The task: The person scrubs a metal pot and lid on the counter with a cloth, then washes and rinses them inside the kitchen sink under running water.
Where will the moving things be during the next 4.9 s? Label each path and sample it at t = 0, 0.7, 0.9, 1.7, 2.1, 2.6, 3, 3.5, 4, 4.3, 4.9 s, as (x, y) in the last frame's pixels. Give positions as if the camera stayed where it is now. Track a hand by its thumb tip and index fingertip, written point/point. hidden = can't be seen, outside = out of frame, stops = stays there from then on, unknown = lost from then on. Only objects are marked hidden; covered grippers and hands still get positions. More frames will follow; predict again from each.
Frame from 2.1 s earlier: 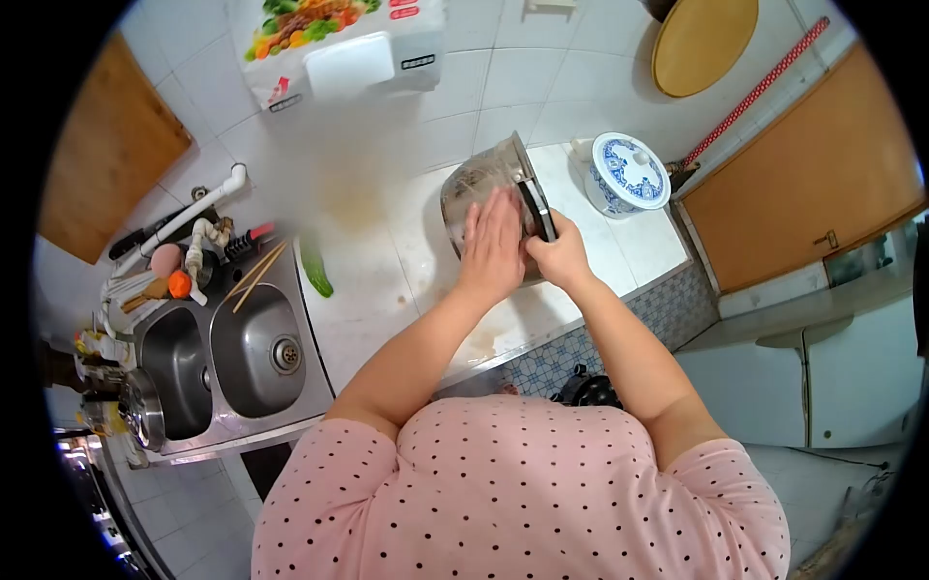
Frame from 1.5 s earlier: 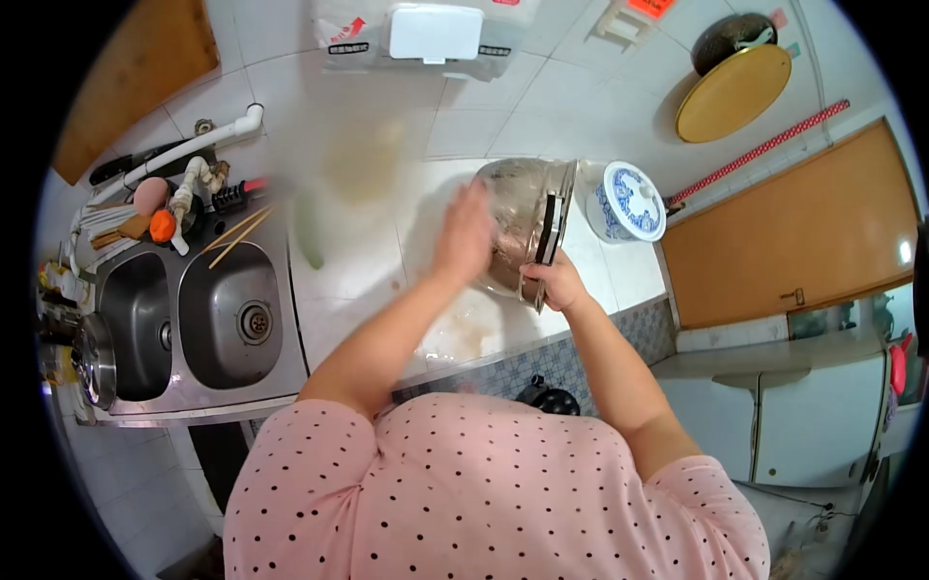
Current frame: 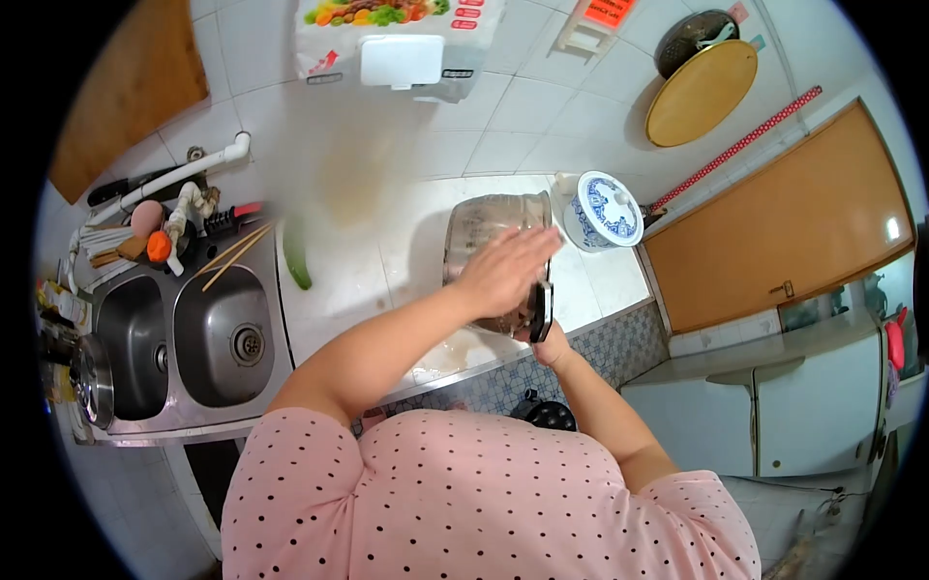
steel pot with black handles: (498, 261) (489, 245) (482, 236) (483, 240) (510, 234) (516, 238) (518, 253) (548, 272) (548, 266) (555, 256) (557, 254)
small grey cloth: hidden hidden hidden (466, 229) (472, 191) (474, 192) (475, 194) (513, 210) hidden hidden hidden
left hand: (534, 253)/(543, 231) (484, 267)/(483, 232) (465, 262)/(453, 227) (465, 243)/(457, 208) (501, 202)/(479, 180) (501, 275)/(502, 240) (472, 179)/(475, 176) (521, 222)/(517, 192) (535, 216)/(541, 191) (536, 202)/(536, 178) (540, 228)/(515, 192)
right hand: (518, 322)/(512, 308) (508, 295)/(502, 293) (496, 265)/(488, 263) (481, 236)/(468, 241) (478, 307)/(478, 300) (493, 308)/(494, 312) (495, 336)/(494, 333) (491, 272)/(485, 251) (485, 262)/(478, 253) (505, 255)/(500, 243) (510, 265)/(504, 259)

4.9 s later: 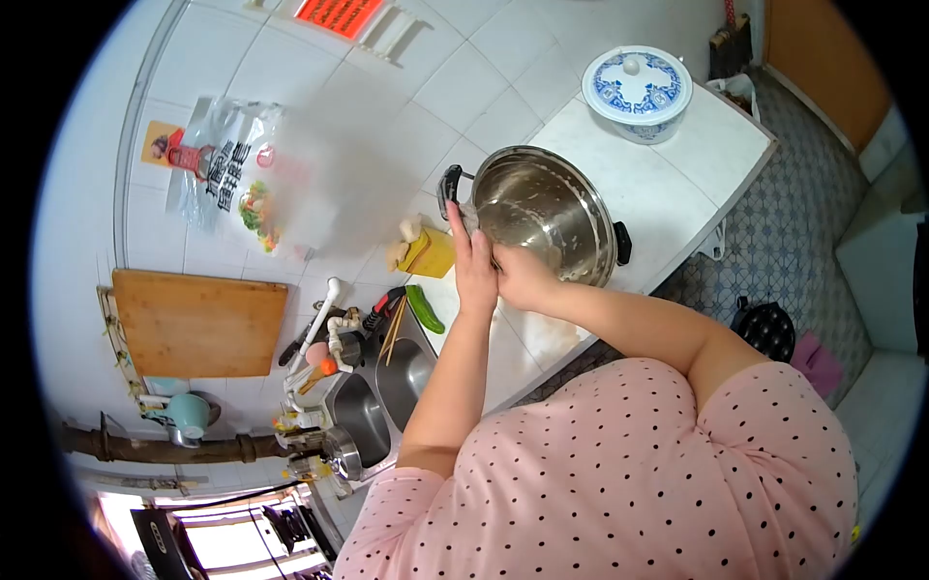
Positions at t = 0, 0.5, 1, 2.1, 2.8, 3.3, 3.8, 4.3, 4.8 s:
steel pot with black handles: (539, 220) (524, 224) (489, 239) (491, 251) (492, 254) (506, 240) (507, 235) (493, 235) (502, 244)
left hand: (474, 231)/(448, 211) (465, 256)/(462, 241) (490, 265)/(474, 241) (491, 271)/(478, 247) (472, 242)/(467, 225) (484, 221)/(473, 201) (469, 192)/(468, 180) (512, 265)/(493, 243) (469, 233)/(457, 213)
right hand: (490, 268)/(489, 263) (491, 277)/(496, 271) (477, 231)/(495, 242) (504, 223)/(521, 236) (510, 231)/(526, 252) (510, 216)/(529, 232) (514, 224)/(527, 233) (533, 250)/(535, 265) (498, 220)/(508, 227)

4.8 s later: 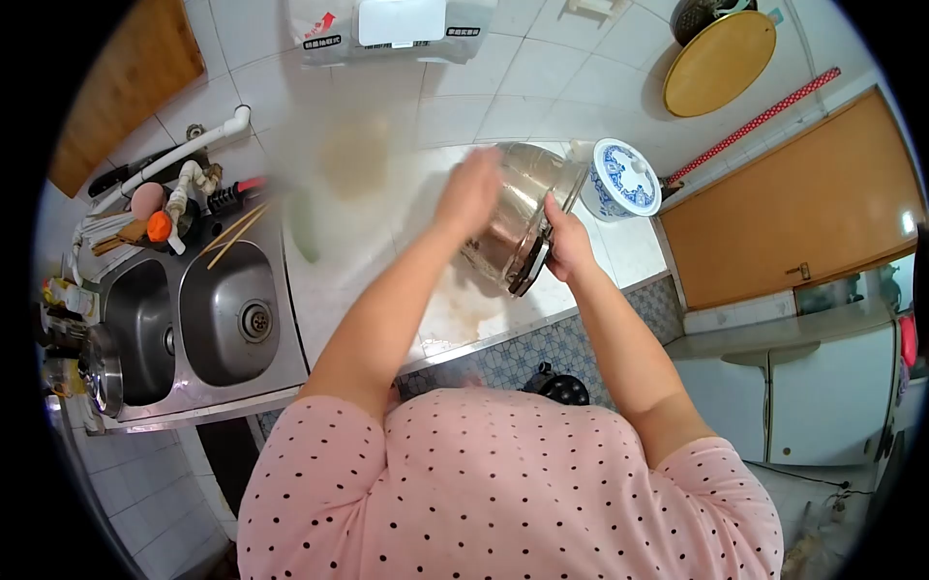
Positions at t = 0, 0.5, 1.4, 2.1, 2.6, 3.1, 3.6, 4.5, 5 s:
small grey cloth: hidden hidden hidden hidden hidden hidden hidden (512, 213) (500, 252)
left hand: (499, 181)/(496, 155) (544, 181)/(547, 167) (505, 169)/(508, 155) (494, 218)/(496, 201) (494, 208)/(494, 205) (495, 226)/(489, 222) (493, 218)/(491, 216) (516, 230)/(532, 198) (493, 267)/(517, 209)
right hand: (551, 195)/(530, 204) (551, 198)/(535, 202) (562, 192)/(548, 209) (551, 172)/(542, 189) (547, 173)/(538, 200) (548, 176)/(544, 210) (546, 169)/(536, 206) (544, 169)/(535, 203) (547, 165)/(533, 196)

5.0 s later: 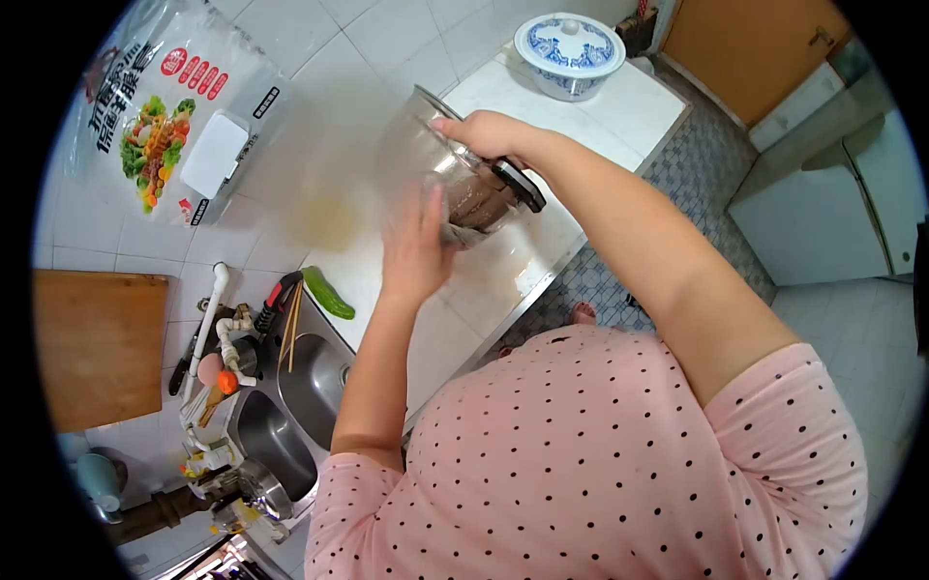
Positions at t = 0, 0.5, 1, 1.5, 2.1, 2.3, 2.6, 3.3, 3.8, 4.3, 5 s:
steel pot with black handles: (457, 171) (456, 169) (458, 173) (453, 167) (445, 172) (441, 171) (429, 178) (426, 287) (322, 487) (267, 522) (258, 473)
small grey cloth: (456, 229) (471, 194) (451, 218) (470, 200) (453, 218) (426, 203) (428, 236) (365, 344) (324, 502) (295, 537) (279, 497)
left hand: (464, 243)/(437, 184) (477, 208)/(439, 153) (461, 219)/(419, 172) (477, 213)/(435, 163) (456, 201)/(414, 158) (440, 212)/(410, 169) (411, 246)/(398, 223) (358, 343)/(358, 331) (319, 502)/(313, 488) (288, 534)/(283, 526) (278, 496)/(274, 491)
right hand: (430, 124)/(456, 152) (431, 122)/(454, 157) (430, 120)/(449, 149) (429, 124)/(447, 143) (428, 122)/(445, 152) (427, 122)/(443, 149) (432, 130)/(451, 157) (449, 244)/(461, 257) (310, 493)/(328, 491) (258, 532)/(261, 521) (262, 476)/(265, 467)

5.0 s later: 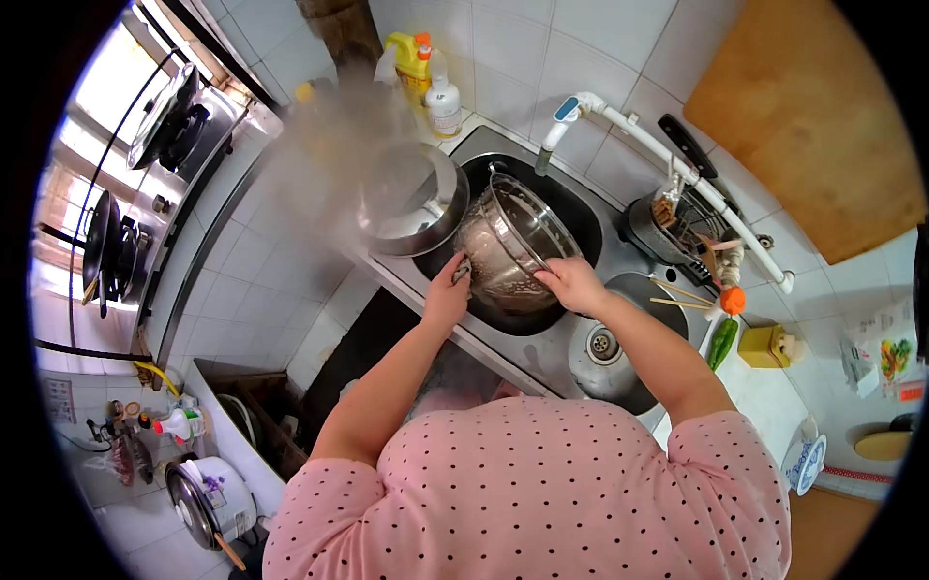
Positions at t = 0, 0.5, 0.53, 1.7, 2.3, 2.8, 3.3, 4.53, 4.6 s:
steel pot with black handles: (515, 246) (509, 218) (510, 217) (515, 213) (501, 198) (514, 199) (493, 198) (467, 244) (470, 249)
domed steel lid with black knob: (411, 199) (411, 199) (411, 199) (411, 199) (411, 199) (411, 199) (411, 199) (357, 195) (364, 191)
small grey cloth: (460, 270) (471, 260) (472, 256) (474, 214) (478, 206) (480, 204) (493, 185) hidden hidden
left hand: (468, 274)/(462, 255) (473, 267)/(470, 245) (474, 263)/(473, 240) (496, 236)/(498, 222) (504, 225)/(501, 214) (504, 224)/(502, 200) (521, 227)/(516, 187) (505, 248)/(508, 220) (499, 246)/(502, 218)
right hand: (536, 274)/(547, 278) (527, 274)/(539, 276) (526, 275)/(539, 276) (578, 147)/(580, 137) (518, 159)/(533, 171) (518, 221)/(527, 230) (545, 223)/(552, 221) (363, 160)/(381, 135) (374, 157)/(398, 140)

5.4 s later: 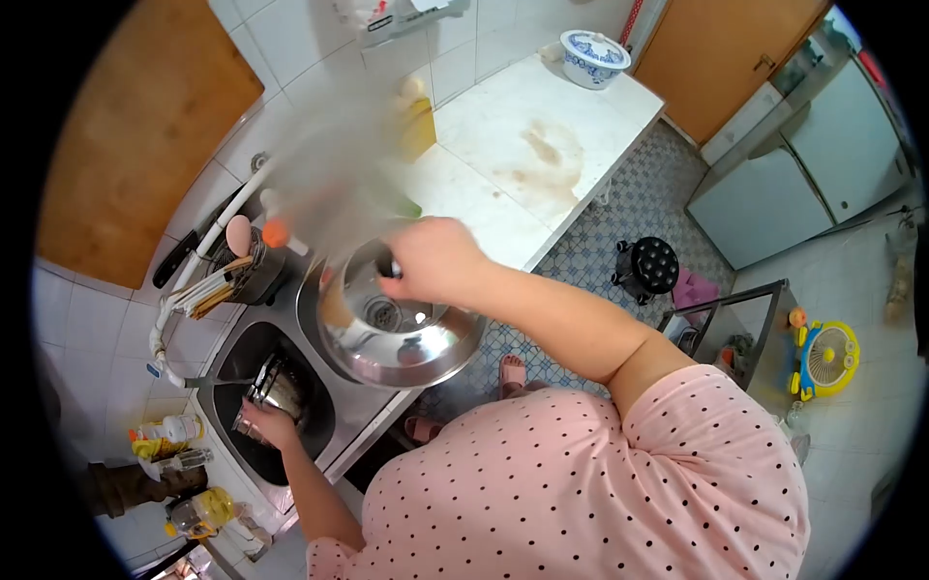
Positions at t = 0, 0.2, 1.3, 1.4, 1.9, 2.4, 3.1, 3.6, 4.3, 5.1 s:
steel pot with black handles: (276, 396) (272, 402) hidden hidden hidden (273, 473) (233, 439) (228, 430) (243, 432) (254, 408)
domed steel lid with black knob: (399, 312) (444, 279) (755, 440) (763, 431) (770, 423) (756, 471) hidden hidden hidden hidden
small grey cloth: hidden hidden (552, 334) (582, 340) (626, 345) (475, 373) (246, 444) (219, 403) hidden hidden
left hand: (263, 402)/(245, 395) (270, 400)/(250, 393) (547, 323)/(559, 316) (576, 330)/(588, 324) (624, 336)/(634, 330) (464, 376)/(472, 355) (250, 446)/(235, 443) (239, 401)/(221, 389) (226, 405)/(226, 402) (274, 442)/(269, 427)
right hand: (392, 282)/(417, 263) (444, 257)/(469, 242) (768, 426)/(770, 433) (774, 423)/(776, 431) (775, 411)/(789, 419) (608, 335)/(618, 309) (261, 398)/(248, 385) (286, 403)/(283, 391) (301, 425)/(281, 411) (303, 401)/(299, 374)

